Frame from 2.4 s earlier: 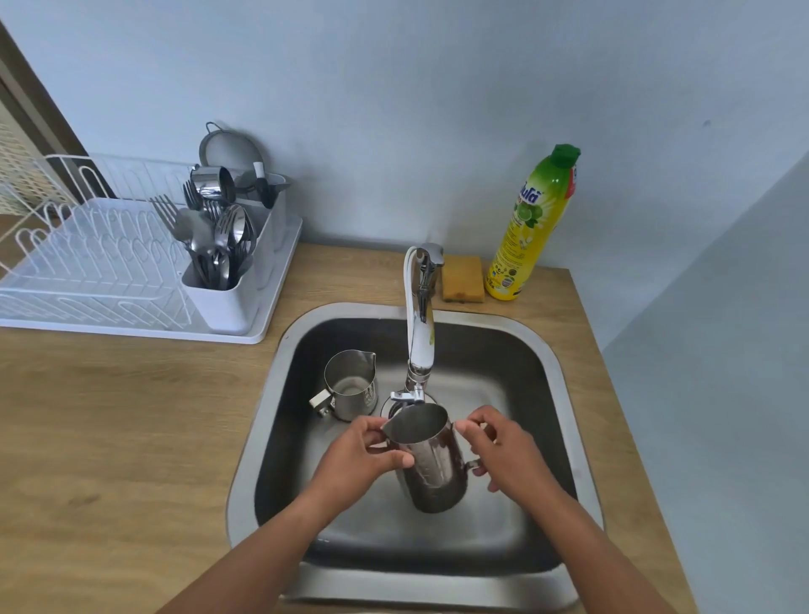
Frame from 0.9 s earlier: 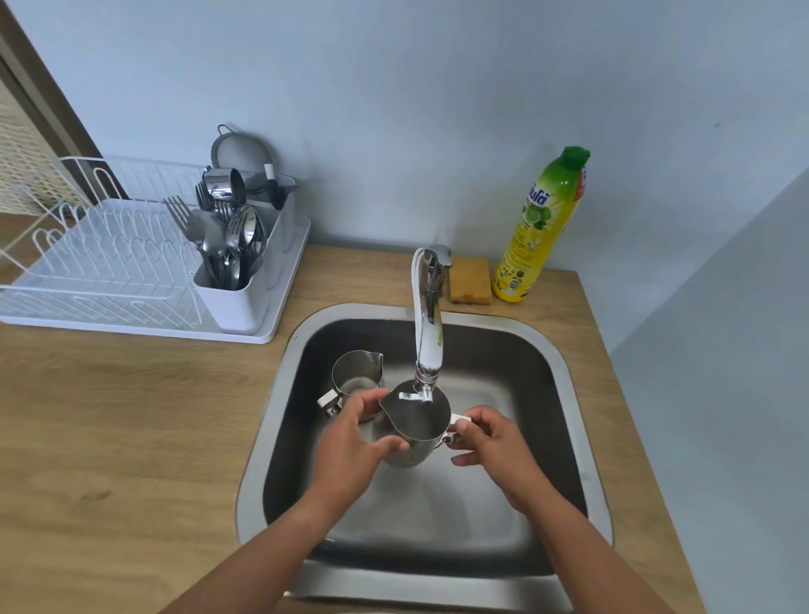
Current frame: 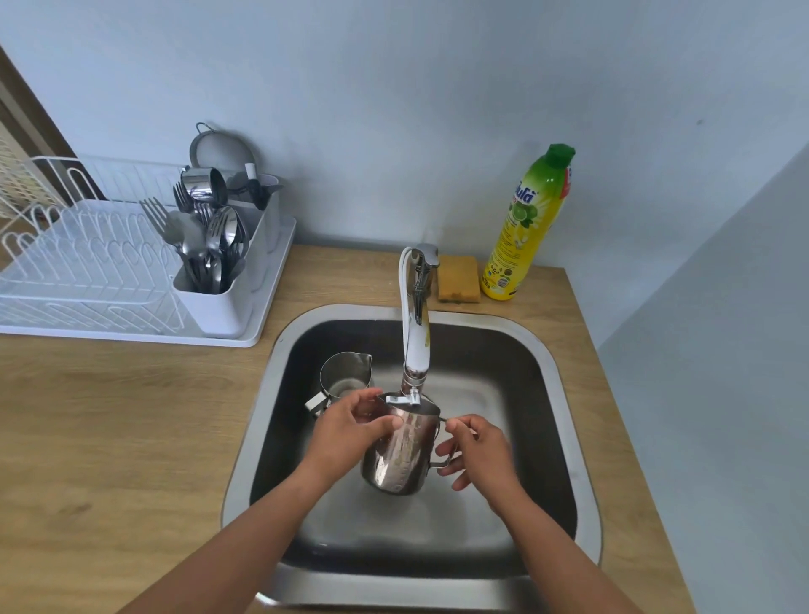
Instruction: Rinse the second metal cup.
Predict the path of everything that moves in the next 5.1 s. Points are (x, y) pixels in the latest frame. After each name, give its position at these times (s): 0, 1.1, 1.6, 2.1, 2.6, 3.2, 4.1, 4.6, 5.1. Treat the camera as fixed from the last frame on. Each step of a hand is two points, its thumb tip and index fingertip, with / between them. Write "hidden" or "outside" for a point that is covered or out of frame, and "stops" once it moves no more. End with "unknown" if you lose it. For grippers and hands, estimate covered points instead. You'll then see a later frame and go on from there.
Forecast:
large metal cup: (403, 446) (392, 458) (419, 447) (423, 410) (395, 377) (373, 412) (427, 412) (404, 432) (397, 431)
left hand: (403, 427)/(385, 396) (384, 418)/(383, 415) (397, 455)/(393, 424) (400, 438)/(402, 388) (381, 403)/(375, 352) (385, 403)/(365, 356) (413, 435)/(401, 390) (398, 447)/(379, 394) (391, 447)/(371, 397)
right hand: (451, 423)/(444, 431) (434, 430)/(429, 455) (441, 416)/(440, 427) (453, 409)/(448, 418) (435, 397)/(429, 397) (411, 416)/(399, 423) (463, 402)/(459, 409) (446, 417)/(440, 425) (439, 424)/(434, 431)

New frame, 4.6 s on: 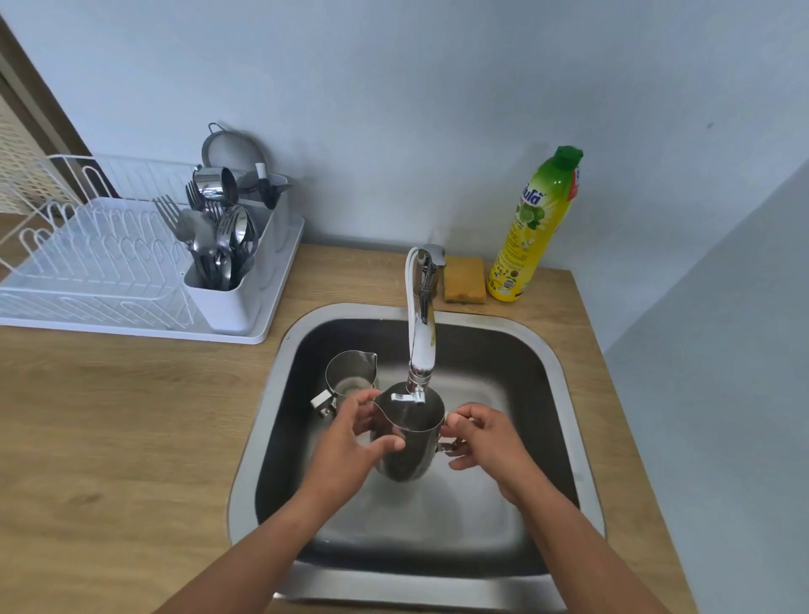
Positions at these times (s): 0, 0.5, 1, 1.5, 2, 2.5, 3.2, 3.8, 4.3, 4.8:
large metal cup: (408, 430) (401, 430) (408, 436) (399, 433) (406, 446) (402, 461) (421, 461) (421, 401) (384, 412) (390, 443)
left hand: (402, 445)/(383, 393) (395, 446)/(376, 396) (394, 443)/(377, 397) (392, 437)/(375, 392) (394, 436)/(384, 403) (385, 417)/(385, 441) (404, 460)/(396, 434) (415, 436)/(395, 378) (394, 425)/(371, 365) (395, 450)/(369, 398)
right hand: (450, 417)/(444, 425) (443, 424)/(438, 431) (452, 417)/(448, 422) (443, 420)/(439, 426) (453, 422)/(448, 429) (446, 432)/(441, 454) (447, 413)/(445, 424) (453, 398)/(447, 401) (432, 413)/(421, 414) (435, 421)/(431, 429)

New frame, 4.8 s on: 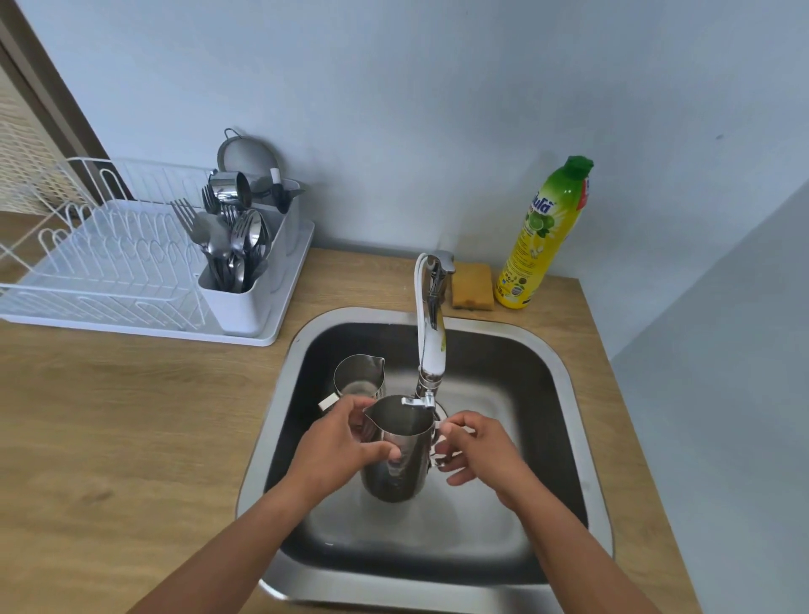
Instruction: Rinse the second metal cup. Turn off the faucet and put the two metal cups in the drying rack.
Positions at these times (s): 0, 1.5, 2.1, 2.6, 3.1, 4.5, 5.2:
large metal cup: (398, 447) (442, 420) (461, 398) (467, 392) (474, 391) (474, 438) (479, 492)
small metal cup: (359, 379) (359, 379) (359, 379) (359, 379) (359, 379) (387, 490) outside
left hand: (403, 454)/(378, 401) (393, 397)/(393, 382) (436, 295)/(439, 259) (424, 301)/(452, 266) (429, 302)/(438, 271) (373, 478)/(376, 467) (343, 485)/(344, 498)
right hand: (443, 426)/(438, 433) (455, 413)/(447, 432) (447, 429)/(441, 424) (460, 433)/(452, 422) (460, 424)/(459, 413) (464, 489)/(468, 480) (502, 497)/(495, 521)

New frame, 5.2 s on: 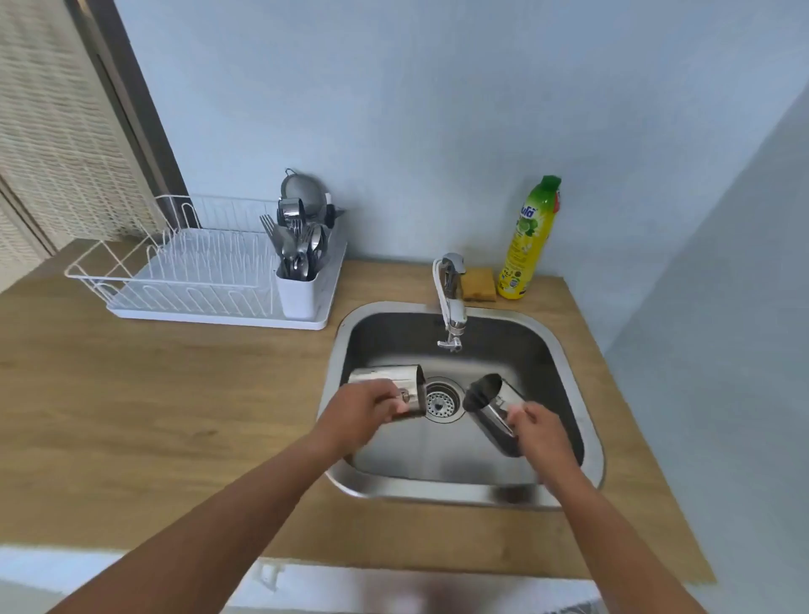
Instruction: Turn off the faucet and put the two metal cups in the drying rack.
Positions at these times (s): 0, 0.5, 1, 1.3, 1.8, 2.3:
large metal cup: (497, 410) (441, 416) (195, 286) (145, 203) (206, 198) (222, 230)
small metal cup: (391, 389) (176, 420) outside outside (54, 175) (89, 191)
left hand: (398, 401)/(400, 410) (266, 386)/(281, 392) (15, 301)/(33, 301) (22, 227)/(31, 232) (114, 231)/(125, 240) (134, 252)/(135, 262)
right hand: (515, 413)/(511, 427) (473, 451)/(456, 467) (237, 290)/(215, 310) (161, 214)/(153, 227) (211, 244)/(207, 246) (223, 266)/(224, 268)

